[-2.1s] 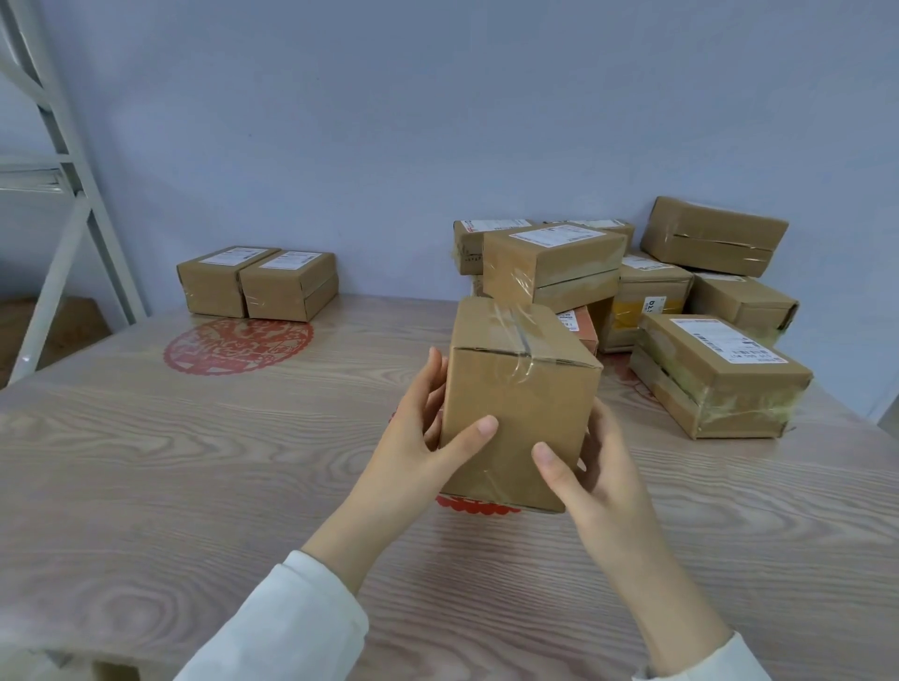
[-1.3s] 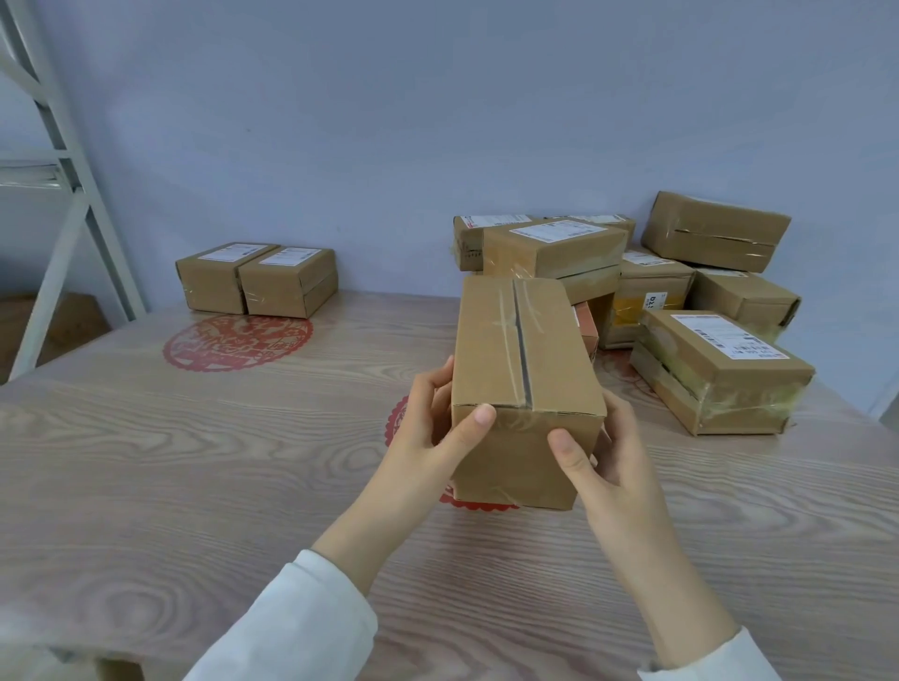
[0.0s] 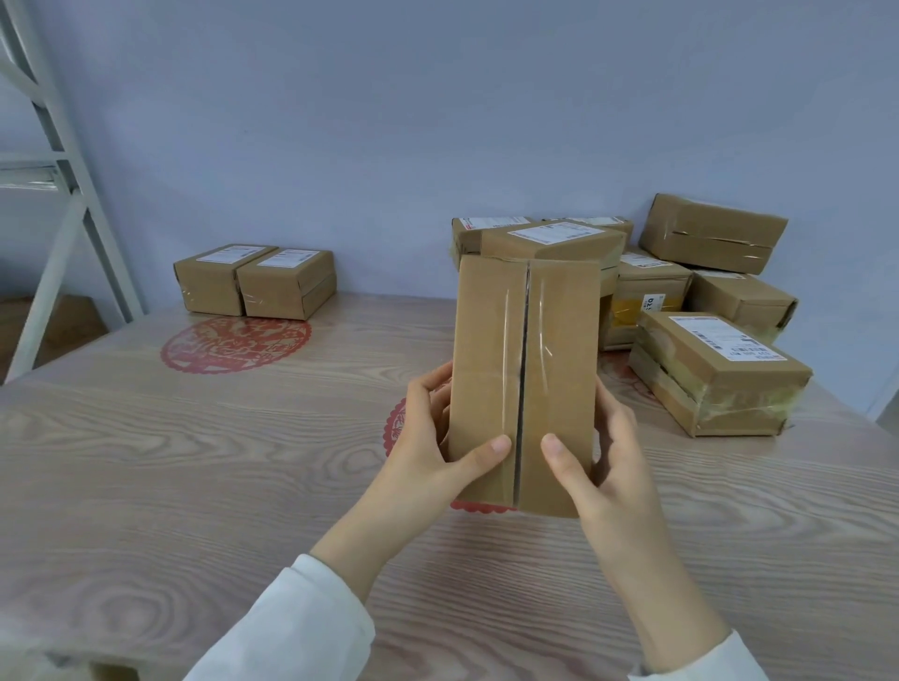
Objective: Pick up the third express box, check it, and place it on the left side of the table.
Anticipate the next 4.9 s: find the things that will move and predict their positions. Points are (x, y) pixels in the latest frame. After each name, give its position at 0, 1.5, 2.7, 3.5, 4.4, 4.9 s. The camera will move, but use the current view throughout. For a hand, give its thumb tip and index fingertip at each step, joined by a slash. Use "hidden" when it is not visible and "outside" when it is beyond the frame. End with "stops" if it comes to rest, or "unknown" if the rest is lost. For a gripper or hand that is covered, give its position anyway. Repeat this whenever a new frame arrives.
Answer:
cardboard box with black-and-white label: (524, 382) (531, 393) (534, 434) (549, 394) (533, 408) (545, 455)
left hand: (509, 441)/(463, 364) (497, 391)/(481, 366) (529, 416)/(503, 344) (490, 438)/(484, 426) (461, 414)/(459, 397) (460, 457)/(448, 439)
right hand: (543, 444)/(577, 368) (559, 407)/(575, 357) (603, 400)/(636, 347) (637, 381)/(641, 401) (612, 389)/(601, 416) (630, 443)/(628, 463)

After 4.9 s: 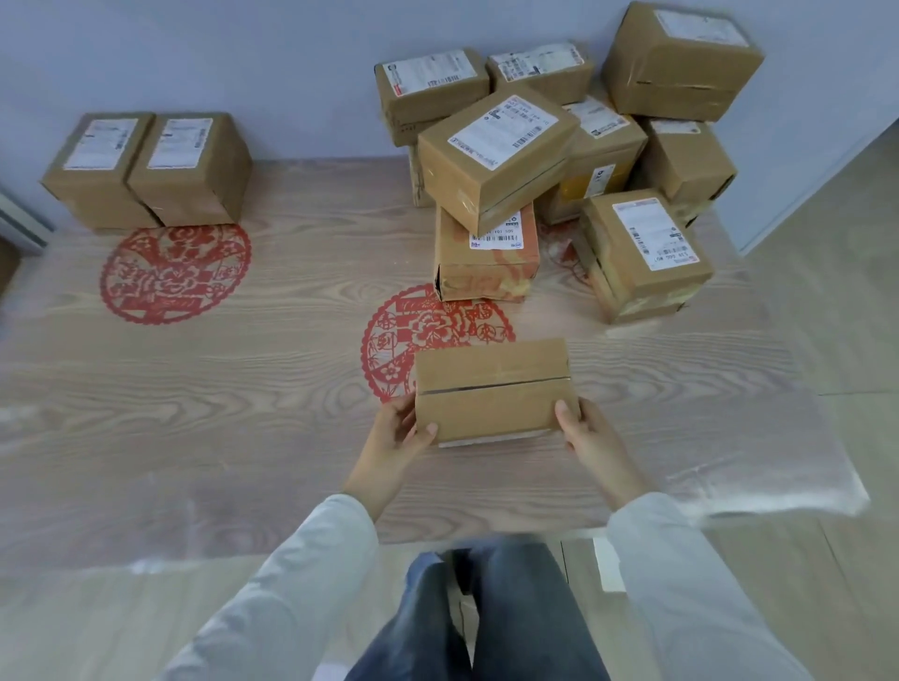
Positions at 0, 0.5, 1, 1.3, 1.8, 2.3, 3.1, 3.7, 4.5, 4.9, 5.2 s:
cardboard box with black-and-white label: (494, 392) (495, 389) (496, 389) (499, 384) (498, 385) (500, 386) (491, 409) stops
left hand: (432, 425)/(420, 398) (435, 421)/(425, 393) (436, 372)/(399, 357) (434, 368)/(421, 359) (437, 368)/(423, 358) (454, 414)/(417, 380) (434, 382)/(430, 386) (438, 386)/(426, 374) (435, 383)/(419, 372) (436, 453)/(380, 454) (551, 447)/(496, 450)
right hand: (554, 397)/(553, 393) (555, 395)/(555, 387) (475, 357)/(493, 311) (459, 365)/(475, 322) (456, 364)/(475, 325) (538, 427)/(579, 344) (533, 367)/(551, 400) (462, 394)/(479, 347) (469, 379)/(475, 335) (545, 353)/(537, 333) (544, 360)/(527, 357)

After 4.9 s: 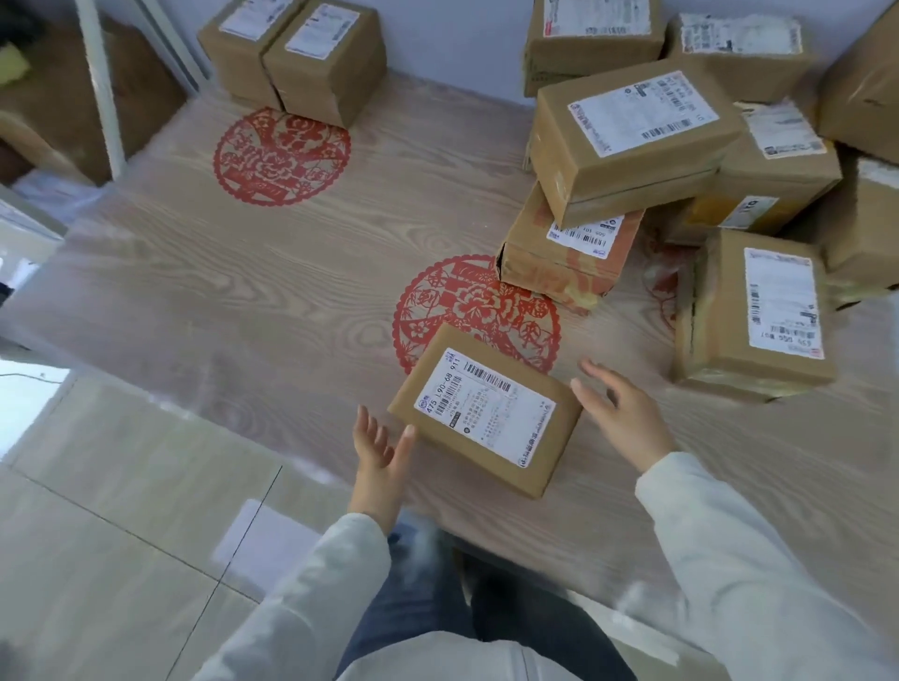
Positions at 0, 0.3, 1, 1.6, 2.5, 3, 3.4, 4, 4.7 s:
cardboard box with black-and-white label: (486, 411) (484, 408) (485, 340) (392, 218) (394, 137) (397, 114) (398, 87) (396, 73) (390, 77)
left hand: (410, 427)/(364, 402) (520, 481)/(473, 452) (477, 415)/(457, 385) (343, 267)/(342, 252) (347, 152)/(354, 152) (352, 145)/(347, 121) (351, 114)/(344, 103) (346, 94)/(339, 92) (348, 99)/(342, 96)
right hand: (568, 383)/(574, 358) (565, 389)/(552, 377) (555, 372)/(544, 363) (421, 257)/(437, 247) (408, 158)/(422, 162) (401, 163)/(425, 144) (399, 131)/(424, 115) (393, 110)/(420, 92) (375, 102)/(435, 102)

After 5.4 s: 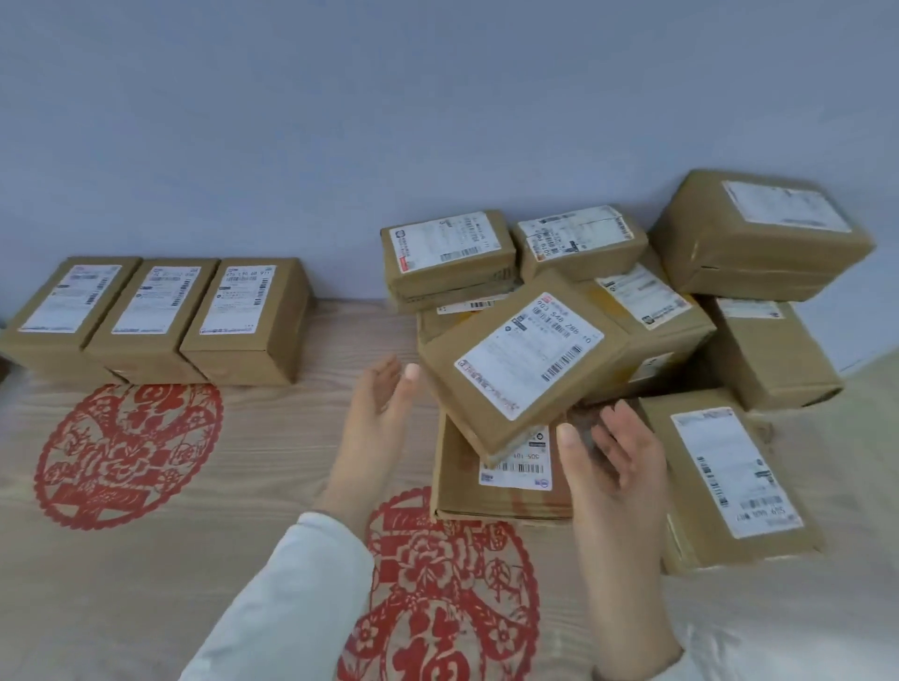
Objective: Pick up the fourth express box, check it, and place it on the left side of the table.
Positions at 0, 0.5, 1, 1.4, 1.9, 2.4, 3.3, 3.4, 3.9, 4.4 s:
cardboard box with orange-logo label: (523, 362) (508, 371) (487, 443) (467, 491) (485, 429) (476, 468) (471, 557) (471, 558) (486, 572) (486, 584)
left hand: (414, 366)/(402, 349) (471, 381)/(452, 383) (454, 582)/(423, 521) outside/(397, 610) (457, 671)/(415, 570) outside/(390, 615) outside outside outside outside
right hand: (553, 426)/(611, 393) (537, 415)/(552, 379) (528, 600)/(552, 499) outside/(525, 569) (526, 676)/(547, 544) outside/(533, 625) outside outside outside outside

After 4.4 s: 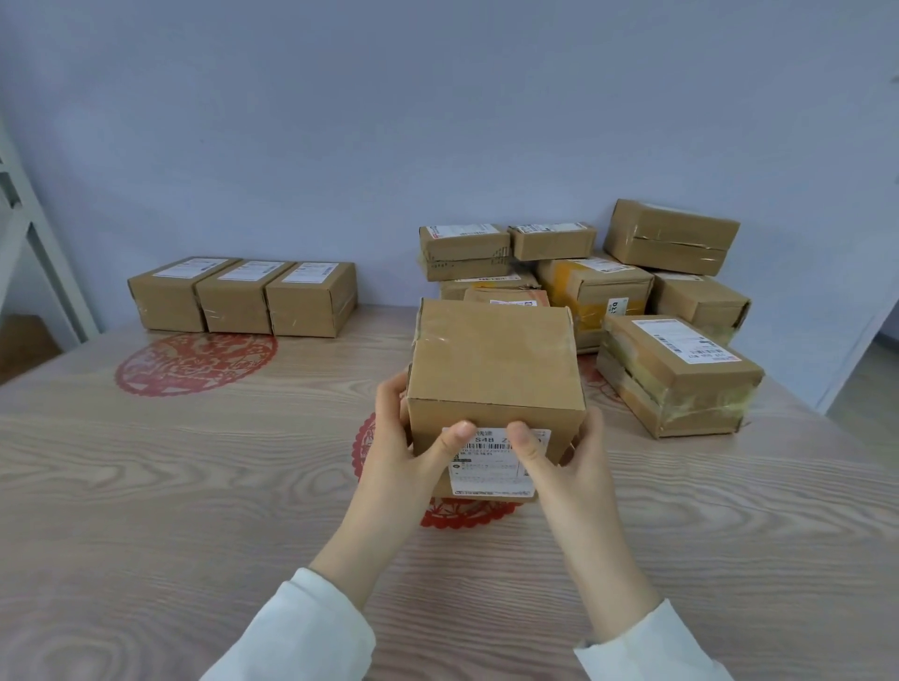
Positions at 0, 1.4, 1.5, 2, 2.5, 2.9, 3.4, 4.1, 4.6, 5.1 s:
cardboard box with orange-logo label: (494, 393) (483, 395) (484, 395) (478, 389) (477, 382) (486, 383) (490, 390) (485, 390) (483, 385) (487, 413)
left hand: (474, 427)/(438, 381) (454, 442)/(419, 373) (453, 447)/(422, 379) (446, 434)/(420, 388) (449, 440)/(413, 381) (444, 435)/(411, 372) (455, 436)/(417, 367) (441, 413)/(415, 400) (435, 426)/(429, 407) (442, 445)/(417, 397)
right hand: (507, 436)/(534, 399) (509, 450)/(517, 400) (504, 437)/(521, 399) (535, 430)/(514, 408) (511, 449)/(519, 405) (508, 448)/(523, 414) (506, 451)/(530, 397) (503, 440)/(528, 407) (528, 447)/(527, 402) (518, 454)/(513, 418)

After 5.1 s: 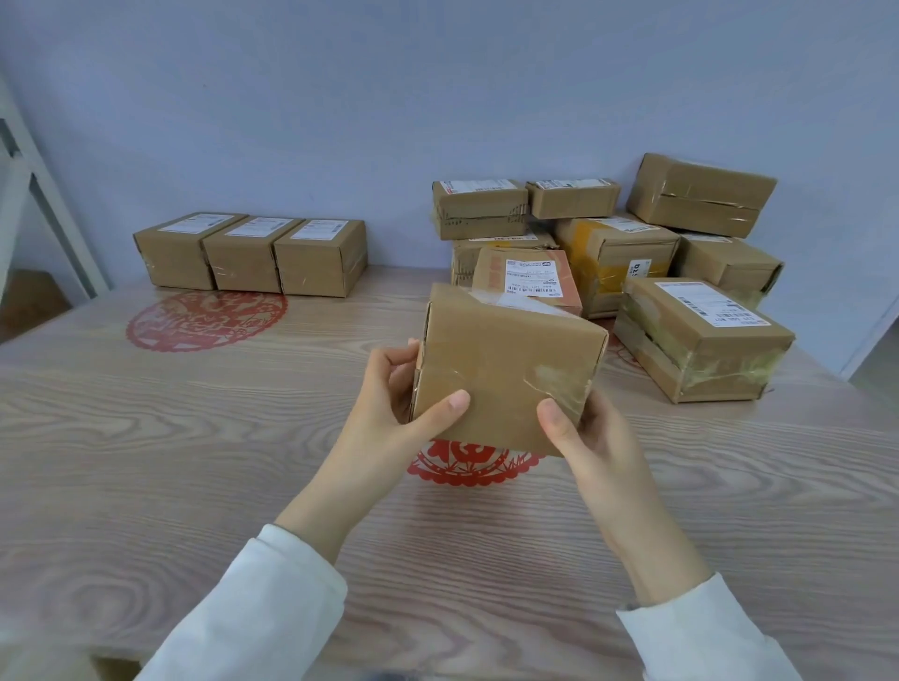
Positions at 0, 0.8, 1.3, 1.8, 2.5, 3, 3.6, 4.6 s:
cardboard box with orange-logo label: (507, 369) (503, 363) (470, 363) (493, 369) (482, 377) (483, 369) (486, 348) (487, 358)
left hand: (461, 399)/(434, 352) (478, 421)/(439, 330) (474, 415)/(446, 352) (482, 416)/(432, 331) (481, 415)/(427, 343) (471, 424)/(434, 365) (460, 408)/(437, 371) (487, 428)/(436, 351)
right hand: (539, 411)/(533, 375) (530, 429)/(568, 330) (520, 406)/(530, 371) (487, 420)/(527, 361) (500, 429)/(518, 387) (496, 418)/(517, 395) (503, 445)/(514, 398) (500, 443)/(525, 369)

